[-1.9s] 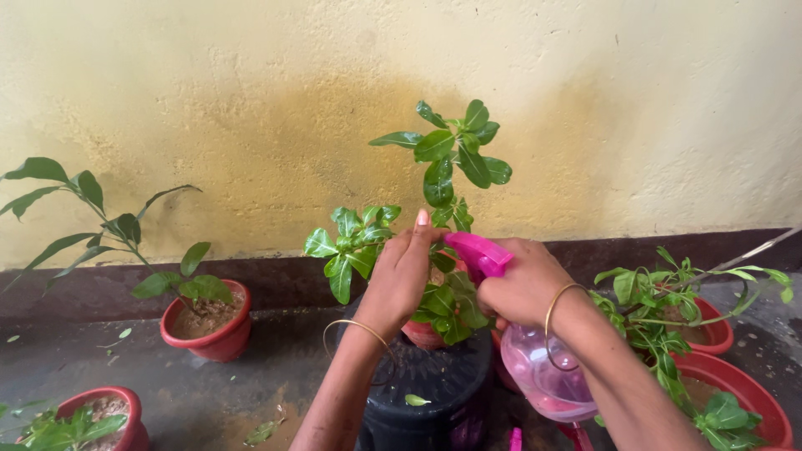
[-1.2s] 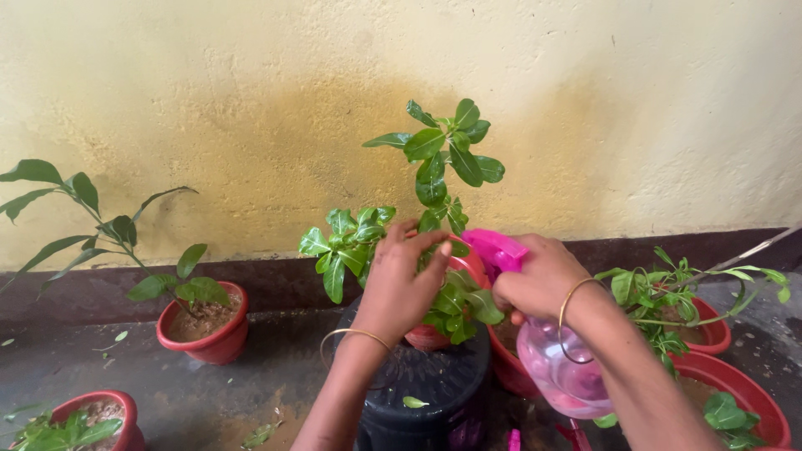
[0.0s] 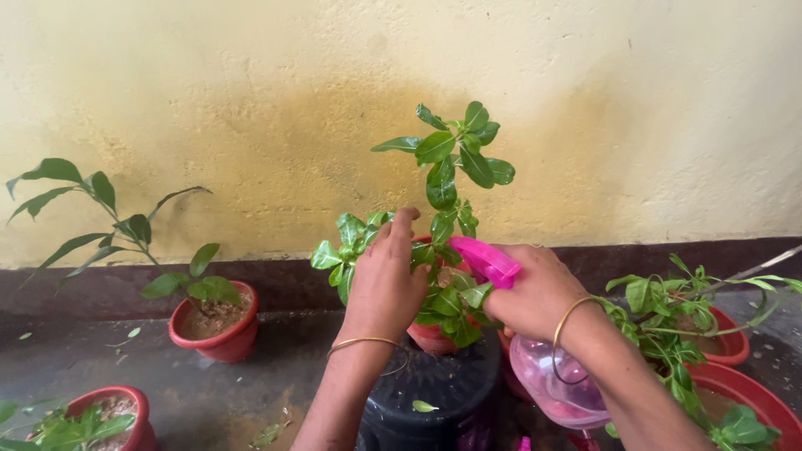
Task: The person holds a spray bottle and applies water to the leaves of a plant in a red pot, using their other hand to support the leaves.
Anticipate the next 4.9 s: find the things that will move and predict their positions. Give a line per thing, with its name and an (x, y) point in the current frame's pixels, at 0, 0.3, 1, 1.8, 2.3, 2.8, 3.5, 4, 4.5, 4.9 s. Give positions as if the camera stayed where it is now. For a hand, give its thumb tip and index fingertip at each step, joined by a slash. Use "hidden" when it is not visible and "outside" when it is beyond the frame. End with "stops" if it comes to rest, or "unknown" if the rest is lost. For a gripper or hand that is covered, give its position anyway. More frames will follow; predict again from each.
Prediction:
left hand: (424, 268)/(414, 213) (434, 264)/(419, 227) (398, 216)/(431, 225) (418, 223)/(442, 243) (410, 228)/(427, 244) (401, 217)/(442, 238) (396, 218)/(446, 237) (398, 220)/(445, 236) (403, 229)/(429, 241) (396, 240)/(414, 237)
right hand: (491, 295)/(477, 273) (488, 298)/(482, 287) (480, 294)/(465, 263) (487, 302)/(463, 270) (489, 302)/(476, 288) (490, 301)/(480, 285) (496, 295)/(491, 284) (492, 302)/(489, 300) (492, 311)/(498, 310) (489, 302)/(478, 284)

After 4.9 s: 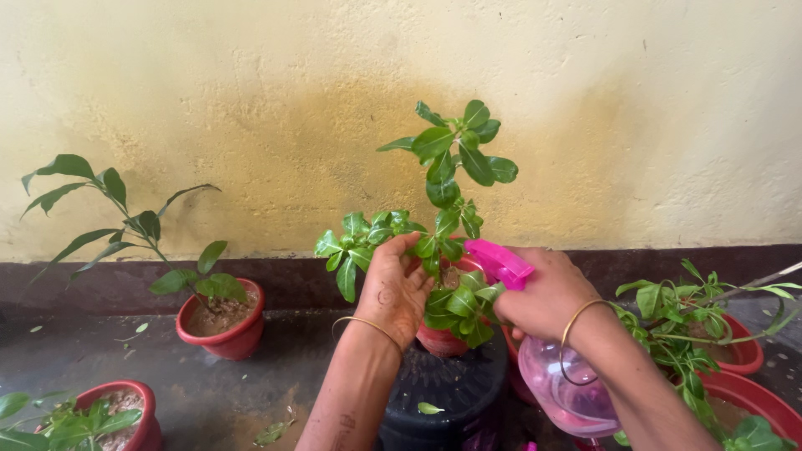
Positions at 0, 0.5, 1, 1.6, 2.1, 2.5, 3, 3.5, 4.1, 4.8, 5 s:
pink spray bottle: (555, 358) (544, 366) (539, 366) (554, 354) (562, 355) (575, 363) (572, 357) (564, 375) (528, 398) (521, 397) (522, 400)
glossy-leaved plant in red pot: (446, 292) (446, 292) (446, 292) (446, 292) (446, 292) (446, 292) (446, 292) (446, 292) (458, 278) (441, 278) (436, 276)
left hand: (407, 237)/(425, 234) (409, 235)/(425, 235) (420, 237)/(440, 239) (430, 241)/(445, 243) (431, 236)/(435, 241) (433, 236)/(434, 242) (401, 213)/(411, 208) (325, 261)/(333, 262) (405, 292)/(416, 300) (418, 322)/(426, 327) (393, 304)/(404, 314)
right hand: (501, 301)/(489, 283) (491, 308)/(477, 280) (491, 301)/(482, 279) (512, 287)/(497, 269) (512, 291)/(511, 282) (528, 298)/(530, 292) (535, 292)/(530, 287) (530, 318)/(515, 304) (481, 344)/(477, 335) (490, 327)/(492, 331) (482, 329)/(498, 342)

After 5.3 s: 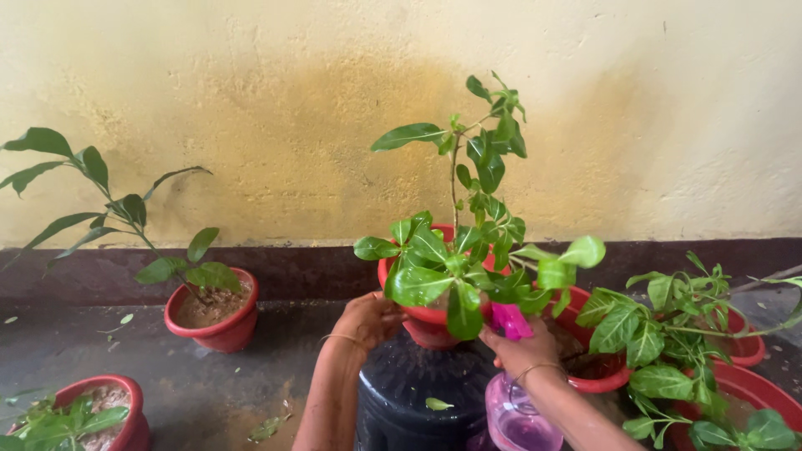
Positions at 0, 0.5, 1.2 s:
pink spray bottle: (516, 395) (520, 386) (491, 400)
glossy-leaved plant in red pot: (445, 267) (425, 272) (424, 272)
left hand: (389, 297)/(393, 297) (403, 312)/(409, 318) (421, 307)/(414, 318)
right hand: (481, 328)/(493, 321) (489, 316)/(499, 325) (458, 334)/(457, 335)

